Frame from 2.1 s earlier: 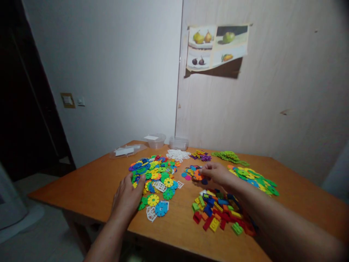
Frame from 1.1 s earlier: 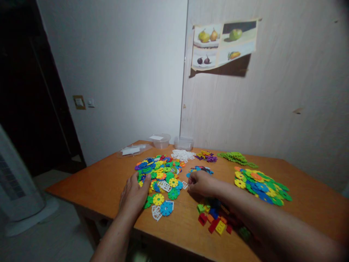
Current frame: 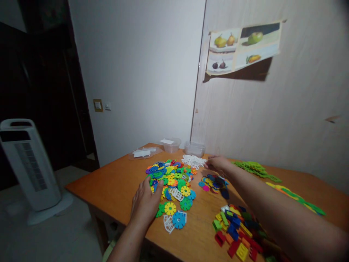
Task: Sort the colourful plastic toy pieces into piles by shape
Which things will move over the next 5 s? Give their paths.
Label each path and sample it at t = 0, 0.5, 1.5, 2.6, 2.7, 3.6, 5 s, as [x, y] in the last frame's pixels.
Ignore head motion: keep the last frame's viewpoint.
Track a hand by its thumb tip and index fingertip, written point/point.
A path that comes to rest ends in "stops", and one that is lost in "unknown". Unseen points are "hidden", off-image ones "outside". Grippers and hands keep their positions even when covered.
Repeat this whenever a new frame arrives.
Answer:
green snowflake disc: hidden hidden hidden hidden hidden [181, 186] [251, 188]
right hand: [197, 162]/[199, 162] [185, 196]/[190, 189] unknown

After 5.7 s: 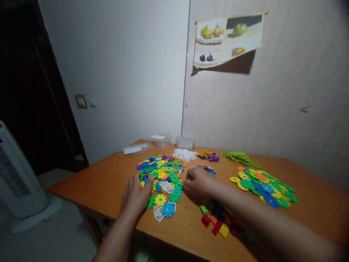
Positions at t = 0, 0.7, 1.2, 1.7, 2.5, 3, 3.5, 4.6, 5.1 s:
green snowflake disc: [179, 186] [199, 174] [251, 176] hidden hidden hidden hidden hidden hidden
green snowflake disc: [174, 179] [174, 179] [174, 179] [174, 179] [199, 172] [251, 175] hidden hidden hidden
light blue snowflake disc: [168, 210] [168, 210] [168, 210] [168, 210] [168, 210] [168, 210] [168, 210] [237, 177] [247, 180]
right hand: [186, 183]/[189, 183] [201, 174]/[204, 178] [249, 173]/[256, 181] [188, 180]/[190, 183] [202, 171]/[204, 176] [250, 172]/[257, 181] [190, 195]/[191, 196] [236, 174]/[242, 178] unknown

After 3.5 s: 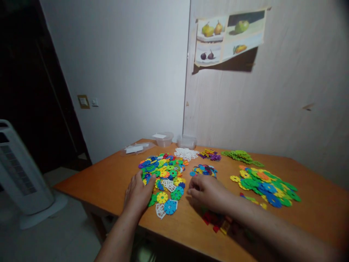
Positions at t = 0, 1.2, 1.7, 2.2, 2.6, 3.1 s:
light blue snowflake disc: [170, 207] [238, 176] [248, 179] [258, 182] hidden hidden
right hand: [192, 193]/[192, 194] [237, 172]/[243, 177] unknown

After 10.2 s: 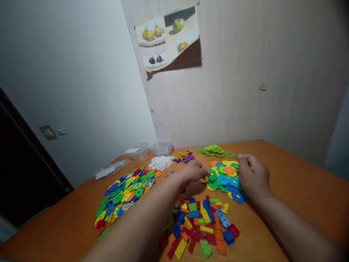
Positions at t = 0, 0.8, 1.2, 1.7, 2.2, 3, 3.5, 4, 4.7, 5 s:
light blue snowflake disc: hidden [144, 207] [144, 207] [145, 206] [152, 191] [221, 178] stops
dark blue round counter: hidden hidden hidden hidden [147, 204] [147, 204] [147, 204] [149, 203] [166, 189] [166, 189]
left hand: [212, 176]/[204, 177] [152, 198]/[150, 196] [141, 215]/[145, 206] [143, 213]/[142, 205] [153, 191]/[149, 187] [206, 174]/[204, 172] [145, 198]/[147, 194] [145, 208]/[150, 202] [154, 199]/[155, 197] [148, 212]/[150, 209]
right hand: [239, 156]/[237, 162] [227, 163]/[228, 170] [226, 164]/[228, 170] [227, 164]/[229, 170] [233, 159]/[232, 166] [232, 157]/[230, 166] [226, 163]/[226, 170] stops

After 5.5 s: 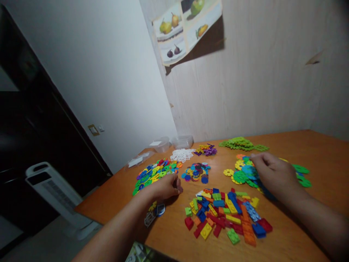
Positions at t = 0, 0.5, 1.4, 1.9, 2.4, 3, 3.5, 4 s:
dark red round counter: [181, 190] [188, 180] stops
yellow round counter: hidden hidden [176, 186] [181, 182] [185, 176] stops
left hand: [179, 194]/[176, 189] [180, 176]/[180, 174] [171, 189]/[174, 191] [177, 186]/[178, 180] [171, 185]/[171, 185] [170, 187]/[169, 189] [172, 189]/[174, 190] [175, 191]/[174, 189]

